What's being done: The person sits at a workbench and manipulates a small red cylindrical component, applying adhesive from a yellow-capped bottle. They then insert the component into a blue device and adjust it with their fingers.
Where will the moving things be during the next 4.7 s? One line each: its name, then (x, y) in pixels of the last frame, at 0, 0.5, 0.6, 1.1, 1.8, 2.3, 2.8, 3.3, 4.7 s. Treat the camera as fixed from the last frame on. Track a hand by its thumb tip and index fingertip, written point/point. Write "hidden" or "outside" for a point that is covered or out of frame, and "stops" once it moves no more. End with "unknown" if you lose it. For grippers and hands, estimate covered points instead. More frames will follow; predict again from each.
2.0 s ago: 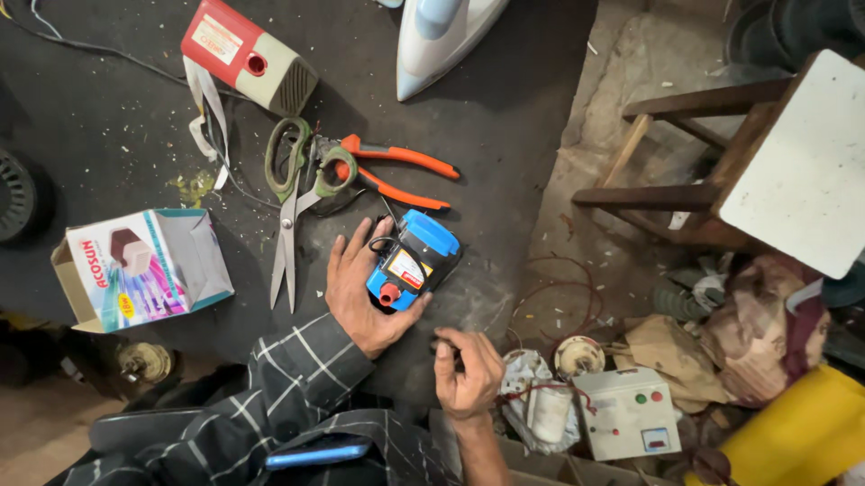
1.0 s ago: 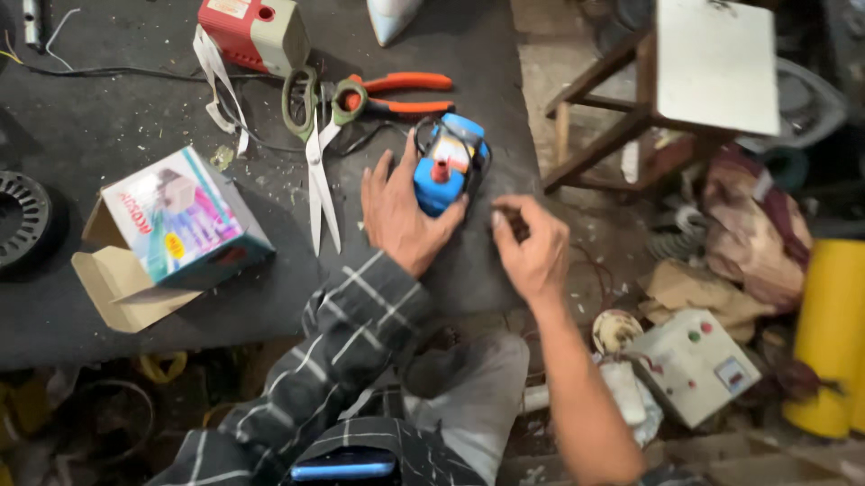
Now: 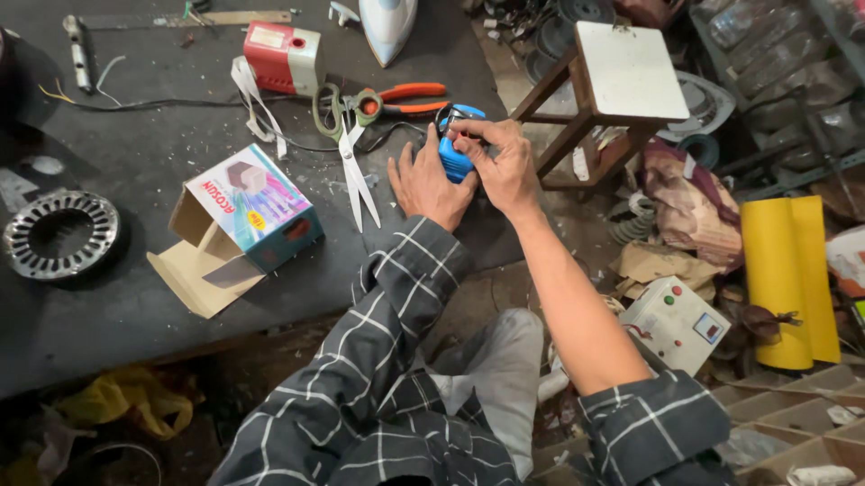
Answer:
small red cylindrical nozzle: (459, 143) (461, 137) (460, 137) (459, 140) (459, 140) (459, 134) (476, 112) (516, 194) (505, 313)
left hand: (476, 175)/(428, 125) (474, 172)/(429, 122) (474, 174)/(429, 121) (475, 172)/(430, 122) (478, 171)/(430, 123) (479, 170)/(429, 120) (480, 169)/(428, 118) (481, 190)/(428, 134) (506, 319)/(500, 270)
right hand: (460, 139)/(457, 126) (448, 142)/(457, 127) (449, 140)/(456, 125) (458, 135)/(453, 125) (458, 145)/(458, 126) (453, 146)/(460, 124) (466, 116)/(469, 95) (537, 204)/(532, 192) (541, 339)/(544, 321)

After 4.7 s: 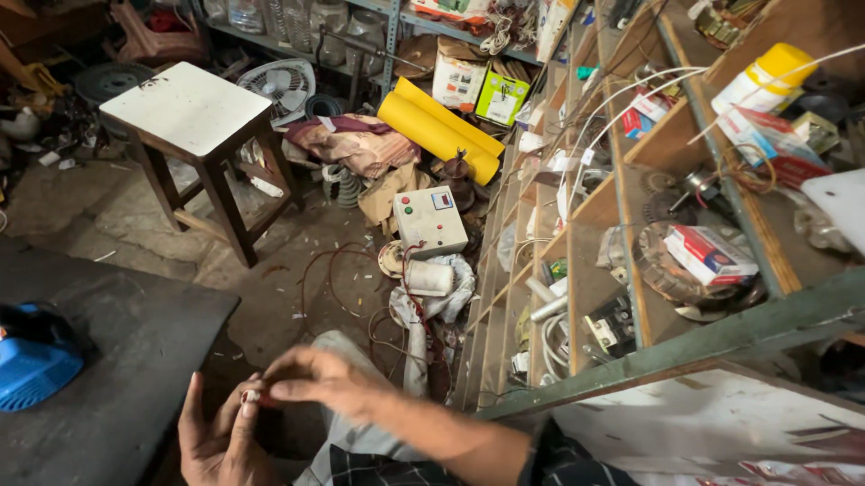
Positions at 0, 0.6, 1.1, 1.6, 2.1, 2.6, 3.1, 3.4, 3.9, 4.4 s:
small red cylindrical nozzle: (255, 394) (241, 426) (199, 455) (135, 456) outside outside outside outside hidden hidden
white bottle with yellow cap: (762, 82) hidden hidden hidden outside outside (33, 484) (53, 437) (38, 454) (52, 455)
left hand: (248, 405)/(198, 381) (236, 430)/(206, 393) (192, 459)/(167, 421) (113, 464)/(82, 430) outside outside outside outside outside outside
right hand: (277, 390)/(266, 375) (727, 64)/(786, 10) unknown

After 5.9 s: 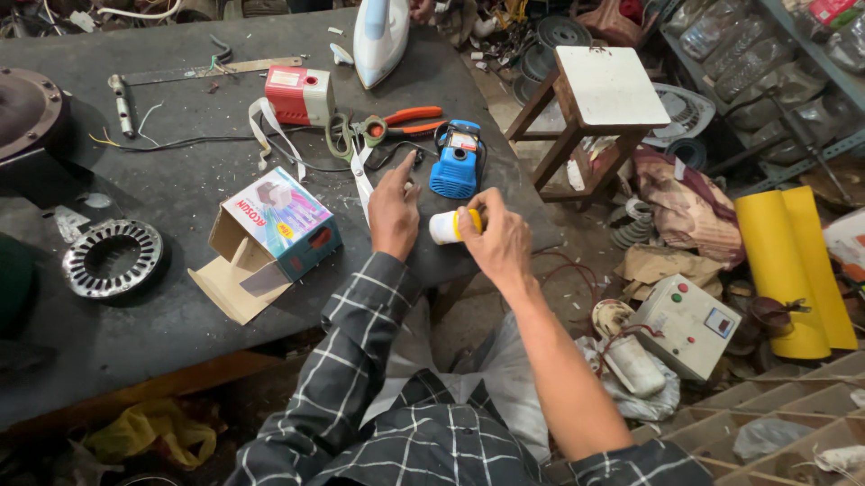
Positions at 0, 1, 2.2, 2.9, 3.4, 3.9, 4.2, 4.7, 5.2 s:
white bottle with yellow cap: (454, 225) (455, 233) (411, 223) (423, 226) (427, 221) (421, 233) (445, 220) (453, 230) (446, 232)
left hand: (416, 191)/(413, 156) (431, 215)/(435, 193) (414, 206)/(423, 192) (404, 199)/(423, 197) (402, 195)/(426, 201) (406, 197)/(422, 213) (411, 210)/(412, 194) (459, 252)/(423, 183) (450, 253)/(405, 184)
right hand: (458, 208)/(474, 206) (480, 201)/(472, 210) (416, 223)/(417, 205) (439, 206)/(436, 201) (418, 221)/(427, 204) (425, 252)/(411, 218) (445, 234)/(444, 205) (448, 238)/(450, 215) (442, 249)/(448, 215)

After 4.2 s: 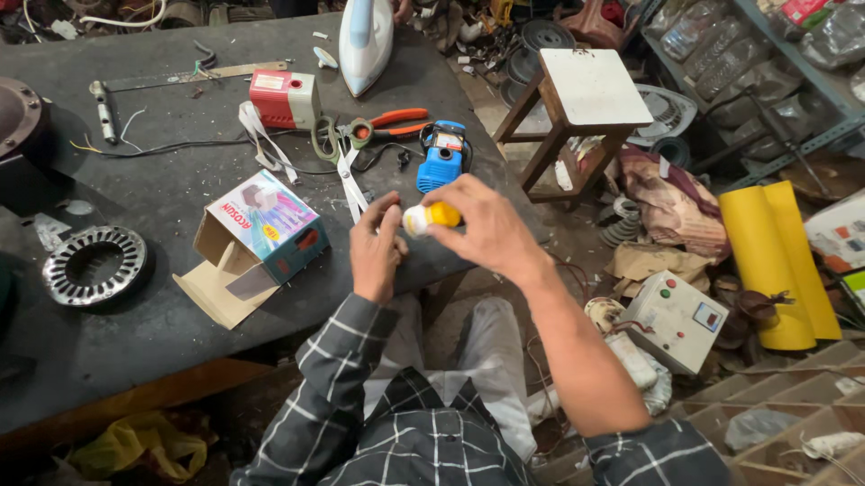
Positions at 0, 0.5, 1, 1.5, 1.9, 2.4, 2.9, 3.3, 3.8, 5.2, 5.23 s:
white bottle with yellow cap: (431, 217) (440, 229) (433, 231) (434, 236) (434, 238) (434, 235) (435, 231) (436, 230) (440, 222) hidden hidden
left hand: (398, 210)/(399, 194) (446, 250)/(409, 182) (438, 252)/(391, 184) (444, 253)/(391, 184) (445, 253)/(389, 184) (448, 251)/(389, 183) (447, 252)/(389, 183) (442, 250)/(390, 182) (448, 240)/(393, 173) unknown
right hand: (431, 231)/(429, 203) (434, 236)/(436, 213) (429, 248)/(435, 213) (438, 243)/(419, 215) (442, 241)/(424, 221) (438, 242)/(429, 219) (434, 241)/(438, 216) (435, 242)/(440, 214) (446, 231)/(430, 199) (506, 337)/(517, 322) (505, 338)/(516, 323)

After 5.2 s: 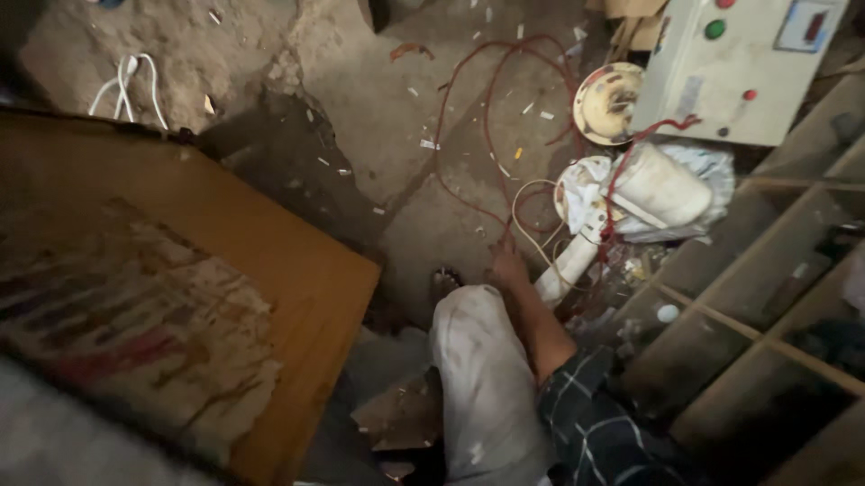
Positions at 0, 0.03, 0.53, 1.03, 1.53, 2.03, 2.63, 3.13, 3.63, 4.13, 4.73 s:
small white tape scrap: hidden hidden (481, 230) (490, 236) (500, 349) (481, 461) outside outside outside outside outside
right hand: (475, 264)/(481, 229) (475, 263)/(481, 228) (474, 242)/(471, 216) (484, 232)/(485, 220) (496, 345)/(507, 329) (467, 456)/(482, 446) outside outside outside outside outside

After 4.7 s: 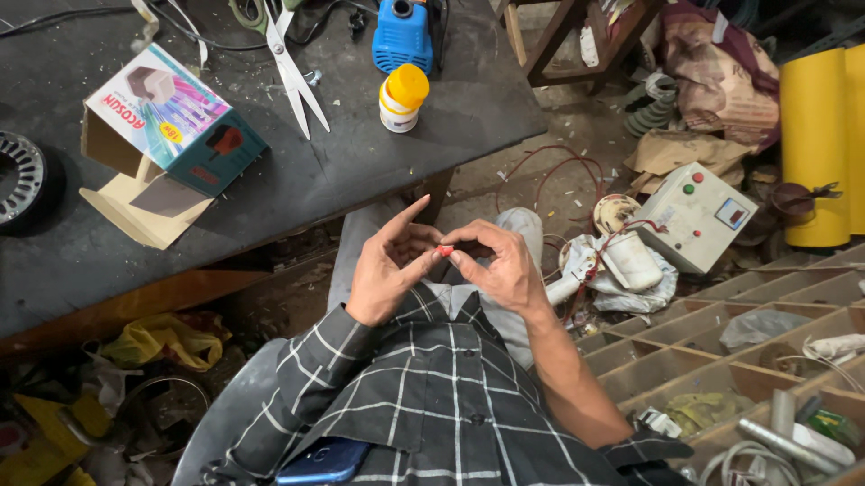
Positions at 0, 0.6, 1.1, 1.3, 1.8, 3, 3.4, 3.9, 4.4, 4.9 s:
left hand: (439, 256)/(427, 198) (434, 251)/(410, 187) (429, 257)/(404, 188) (431, 260)/(413, 193) (426, 255)/(407, 188) (437, 255)/(411, 189) (437, 262)/(421, 196) (443, 262)/(418, 189) (437, 261)/(425, 195) (437, 259)/(426, 197)
right hand: (452, 255)/(448, 243) (446, 257)/(449, 229) (447, 259)/(457, 223) (449, 257)/(460, 229) (452, 262)/(448, 243) (450, 253)/(457, 232) (450, 253)/(460, 227) (452, 253)/(457, 224) (453, 259)/(456, 231) (444, 265)/(454, 234)

